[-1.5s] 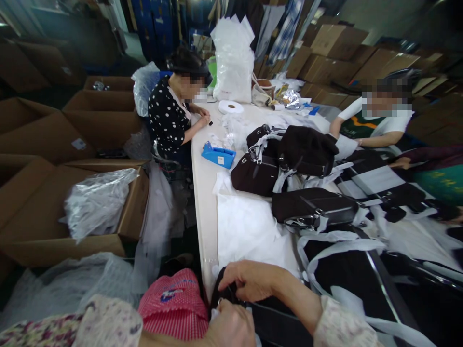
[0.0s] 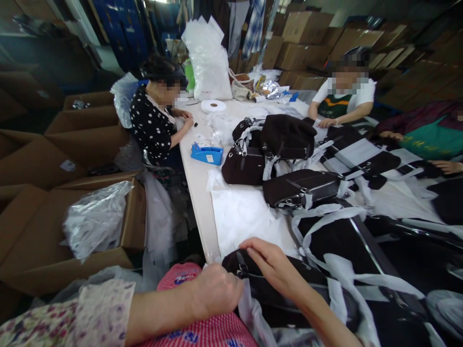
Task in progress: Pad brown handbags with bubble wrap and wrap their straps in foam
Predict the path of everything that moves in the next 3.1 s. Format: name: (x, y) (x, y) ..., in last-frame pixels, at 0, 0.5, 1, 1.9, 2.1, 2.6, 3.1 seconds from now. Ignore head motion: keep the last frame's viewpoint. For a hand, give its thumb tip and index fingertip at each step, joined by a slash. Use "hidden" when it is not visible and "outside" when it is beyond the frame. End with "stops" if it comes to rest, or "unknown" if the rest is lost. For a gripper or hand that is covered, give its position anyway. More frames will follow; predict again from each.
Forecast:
dark brown handbag with foam-wrapped straps: (287, 295) (278, 292) (283, 294) (294, 290) stops
left hand: (235, 290)/(232, 294) (233, 304)/(230, 309) (233, 303)/(231, 310) (226, 282)/(228, 279) (228, 283)/(226, 283) (224, 285)/(224, 288) (233, 302)/(222, 287)
right hand: (244, 256)/(237, 263) (235, 276)/(210, 261) (228, 288)/(223, 282) (240, 274)/(231, 276) (244, 265)/(235, 263) (236, 271)/(235, 274) (234, 289)/(230, 299)

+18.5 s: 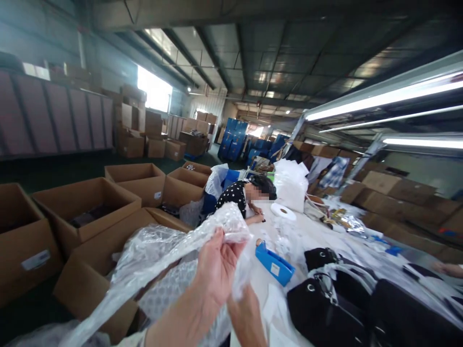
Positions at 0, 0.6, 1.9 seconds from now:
clear bubble wrap sheet: (181, 265) (206, 276) (193, 265)
left hand: (219, 226)/(225, 220) (278, 285)/(279, 291) unknown
right hand: (227, 291)/(227, 277) (271, 265)/(264, 263) outside/(284, 331)

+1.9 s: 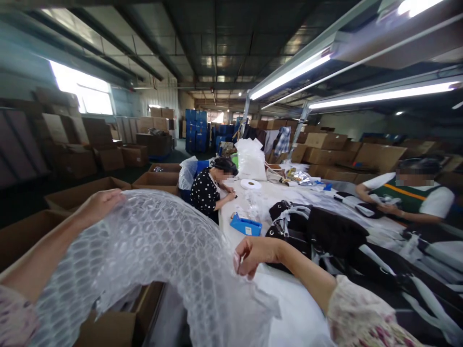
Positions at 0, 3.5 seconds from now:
clear bubble wrap sheet: (152, 251) outside
right hand: (238, 271)/(234, 266) outside

